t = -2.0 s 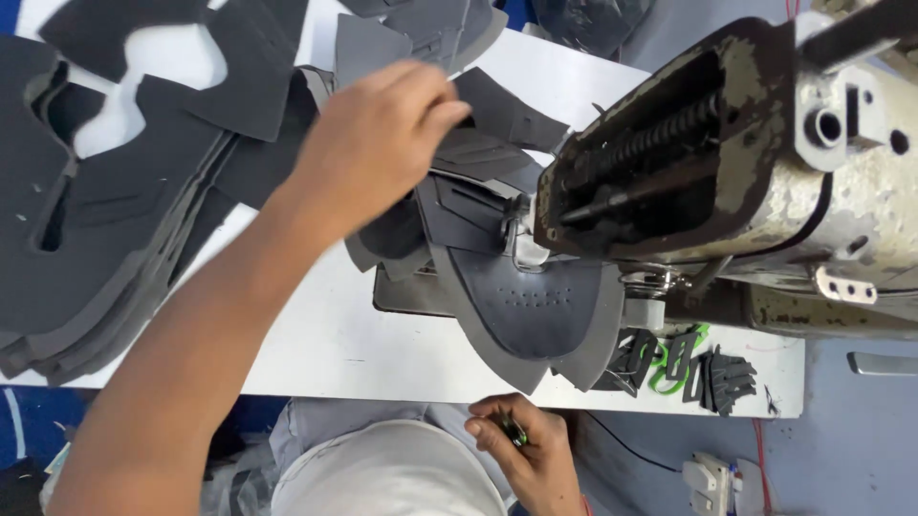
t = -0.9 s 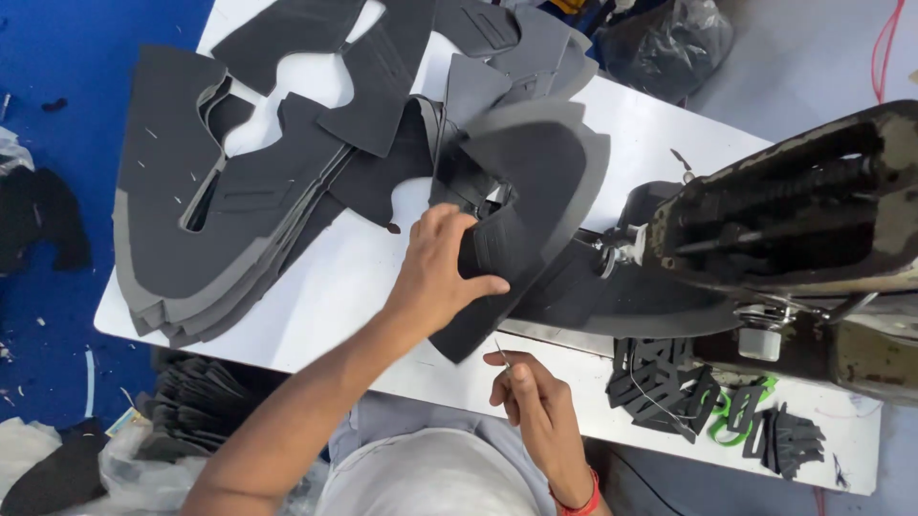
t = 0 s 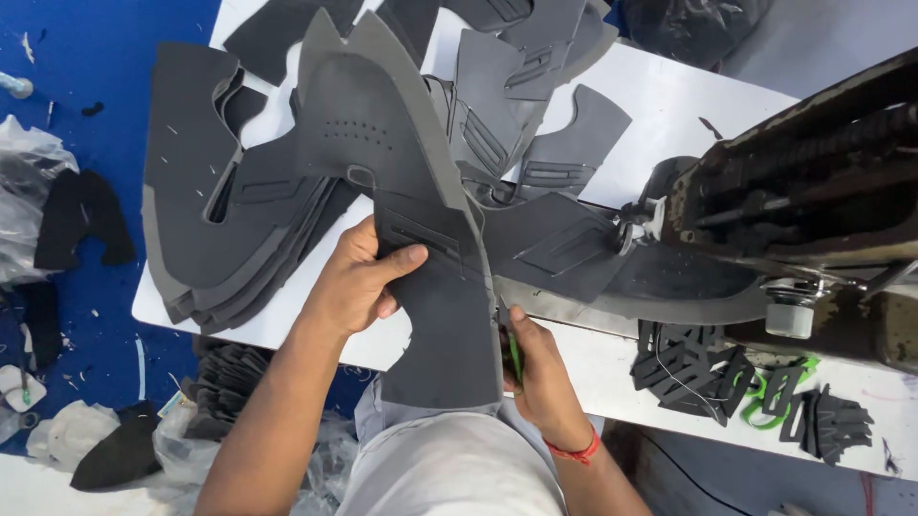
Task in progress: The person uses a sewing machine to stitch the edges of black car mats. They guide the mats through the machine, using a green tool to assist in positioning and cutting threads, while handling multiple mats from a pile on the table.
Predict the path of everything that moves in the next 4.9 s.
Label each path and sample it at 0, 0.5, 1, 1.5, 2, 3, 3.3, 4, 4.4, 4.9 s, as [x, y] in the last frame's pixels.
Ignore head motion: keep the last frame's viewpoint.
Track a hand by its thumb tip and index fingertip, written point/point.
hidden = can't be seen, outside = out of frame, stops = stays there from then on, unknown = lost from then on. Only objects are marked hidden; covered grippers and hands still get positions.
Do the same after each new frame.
green thread snips: [512, 348] [507, 336] [529, 314] [602, 353] [663, 315] [659, 298] [662, 297] [648, 325] [687, 306] [690, 307]
black panel with grey edge: [413, 208] [401, 201] [362, 220] [416, 39] stops
black panel with grey edge: [638, 272] [638, 272] [638, 272] [638, 272] [618, 261] [640, 216] [633, 207] [554, 250] [577, 297] [604, 280]
left hand: [423, 250]/[428, 229] [415, 250]/[422, 233] [377, 271]/[384, 250] [589, 223]/[589, 139] [612, 266]/[603, 228] [615, 255]/[626, 169] [613, 199]/[620, 156] [586, 234]/[582, 171] [591, 272]/[588, 214] [600, 251]/[601, 195]
right hand: [519, 307]/[483, 339] [514, 289]/[476, 314] [542, 290]/[510, 322] [568, 335]/[612, 282] [629, 299]/[646, 264] [623, 279]/[635, 257] [637, 269]/[633, 286] [606, 311]/[645, 263] [655, 290]/[662, 262] [653, 285]/[662, 272]

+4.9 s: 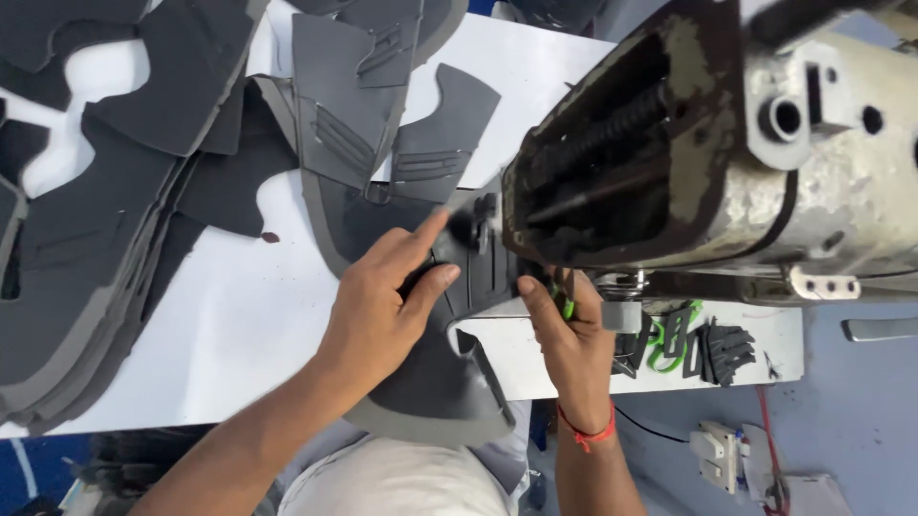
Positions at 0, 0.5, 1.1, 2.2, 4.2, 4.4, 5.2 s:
green thread snips: [564, 298] [567, 280] hidden [555, 311] [705, 376] [698, 384] [661, 425]
black panel with grey edge: [445, 315] [440, 274] [442, 225] [440, 258] [433, 202] stops
black panel with grey edge: [43, 265] [43, 265] [43, 265] [43, 265] [23, 287] [25, 284] [195, 475]
left hand: [454, 270]/[444, 210] [461, 219]/[458, 157] [478, 221]/[480, 196] [436, 303]/[427, 215] outside [12, 307]/outside outside/[87, 502]
right hand: [526, 284]/[533, 267] [533, 275]/[531, 258] [589, 280]/[606, 256] [519, 309]/[533, 275] [682, 356]/[676, 342] [770, 383]/[769, 369] unknown

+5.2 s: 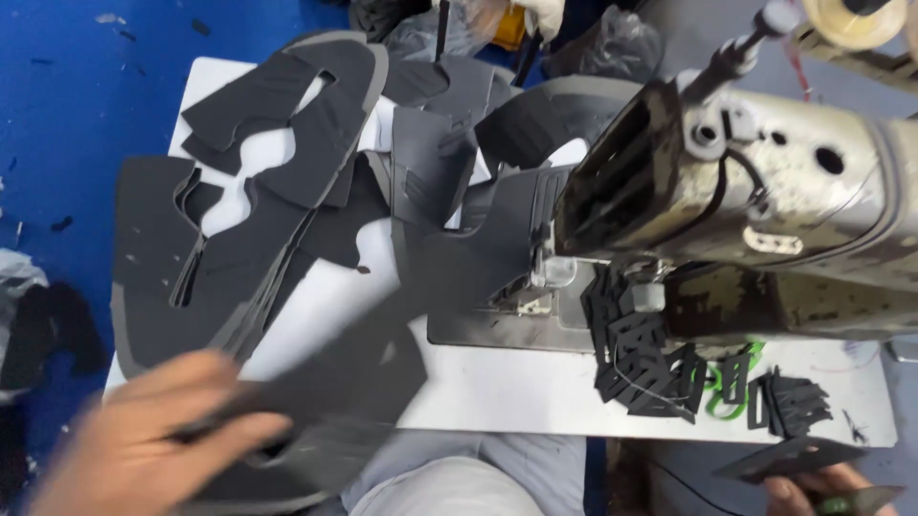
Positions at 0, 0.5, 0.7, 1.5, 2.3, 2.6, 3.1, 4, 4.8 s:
green thread snips: [714, 450] [680, 468] [612, 430] [629, 409] [583, 409] [579, 398] [567, 349] [574, 311] [577, 293]
black panel with grey edge: [323, 394] [541, 396] [535, 397] [538, 395] [533, 390] [522, 374] [500, 329] [503, 299] [500, 271]
small black slotted patch: hidden [619, 440] [547, 398] [532, 373] [527, 374] [521, 362] [506, 310] [516, 268] [519, 233]
left hand: [256, 428]/[253, 398] [521, 387]/[529, 352] [521, 386]/[528, 348] [525, 379]/[517, 374] [528, 375]/[521, 345] [526, 341]/[520, 322] [513, 288]/[508, 284] [526, 273]/[512, 233] [515, 252]/[518, 215]

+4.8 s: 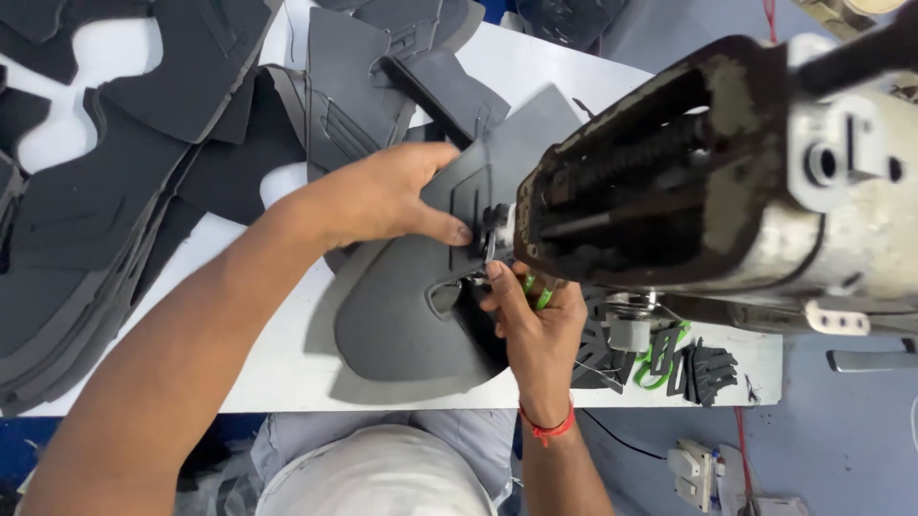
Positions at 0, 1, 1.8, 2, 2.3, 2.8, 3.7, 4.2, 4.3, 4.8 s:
green thread snips: [538, 288] [473, 419] [359, 274] [355, 268] [390, 383] [550, 322] [539, 305] [589, 364] [593, 384] [547, 350]
black panel with grey edge: [445, 107] [348, 137] [188, 129] [203, 101] [206, 77] [242, 70] stops
black panel with grey edge: [445, 265] [475, 273] [475, 273] [475, 273] [475, 273] [463, 301] [470, 240] [415, 251] [392, 294] [424, 318]
small black slotted patch: [469, 218] [434, 253] [434, 253] [434, 253] [434, 253] [450, 309] [470, 241] [447, 282] [442, 290] [474, 301]
left hand: [463, 247]/[468, 187] [332, 165]/[336, 166] [294, 228]/[303, 184] [284, 219]/[294, 178] [308, 166]/[300, 111] [469, 322]/[459, 247] [477, 282]/[456, 185] [427, 289]/[418, 308] [443, 425]/[440, 430] [451, 324]/[443, 236]
right hand: [508, 272]/[520, 273] [477, 423]/[454, 423] [361, 287]/[360, 291] [362, 275]/[355, 290] [360, 383]/[376, 332] [517, 307]/[522, 288] [504, 291]/[510, 282] [558, 339]/[569, 338] [556, 348]/[568, 348] [504, 330]/[532, 280]

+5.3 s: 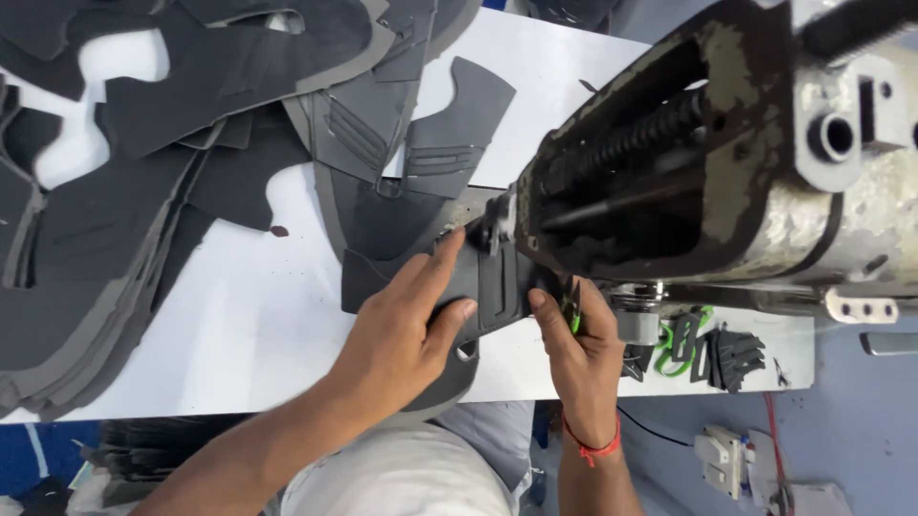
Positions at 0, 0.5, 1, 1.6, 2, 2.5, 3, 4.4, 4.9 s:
green thread snips: [572, 308] [578, 292] [592, 297] [610, 302] [600, 304] [593, 301] [545, 339] [531, 318] [621, 297]
black panel with grey edge: [452, 308] [451, 279] [437, 236] [479, 244] [477, 240] [483, 225] [471, 244] [478, 177] [451, 196]
small black slotted patch: [495, 284] [501, 241] [496, 199] hidden hidden hidden hidden hidden hidden
left hand: [470, 306]/[457, 228] [476, 260]/[474, 177] [474, 193]/[511, 126] [496, 294]/[475, 254] [489, 295]/[485, 256] [481, 271]/[475, 253] [464, 300]/[446, 222] [474, 205]/[480, 117] [298, 201]/[275, 162]
right hand: [537, 292]/[541, 282] [544, 269]/[542, 266] [586, 274]/[569, 247] [577, 286]/[586, 267] [565, 289]/[584, 261] [556, 289]/[574, 264] [502, 326]/[521, 281] [521, 302]/[515, 293] [601, 290]/[618, 288]

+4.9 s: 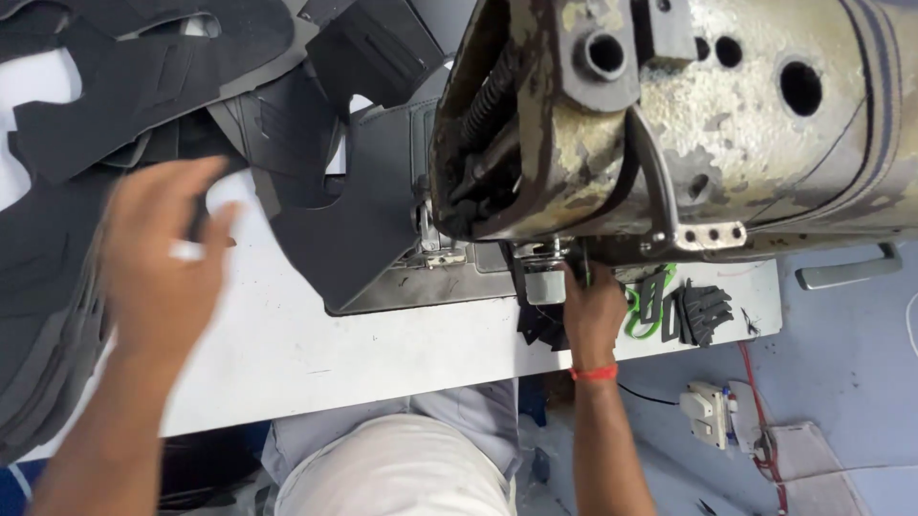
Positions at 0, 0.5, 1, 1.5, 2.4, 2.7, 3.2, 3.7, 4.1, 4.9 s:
green thread snips: [585, 272] [619, 271] [697, 325] [783, 487] [558, 392] [554, 384] [540, 393] [514, 395] [494, 352] [496, 295]
black panel with grey edge: [29, 272] [24, 315] outside [443, 448] [450, 416] [454, 405] [455, 404] [447, 394] [411, 350] [405, 296]
small black slotted patch: hidden hidden [634, 295] [724, 432] [449, 386] [451, 383] [449, 382] [444, 371] [419, 329] [421, 268]
left hand: [234, 210]/[204, 174] outside outside [422, 436]/[442, 380] [444, 398]/[454, 354] [446, 393]/[453, 355] [446, 391]/[449, 350] [440, 381]/[432, 331] [419, 300]/[417, 290] [419, 246]/[412, 223]
right hand: [565, 268]/[583, 265] [596, 254]/[615, 251] [651, 296]/[674, 299] [732, 444]/[732, 446] [514, 379]/[518, 353] [520, 376]/[516, 352] [505, 388]/[497, 368] [469, 401]/[469, 364] [446, 360]/[450, 319] [448, 300]/[450, 270]

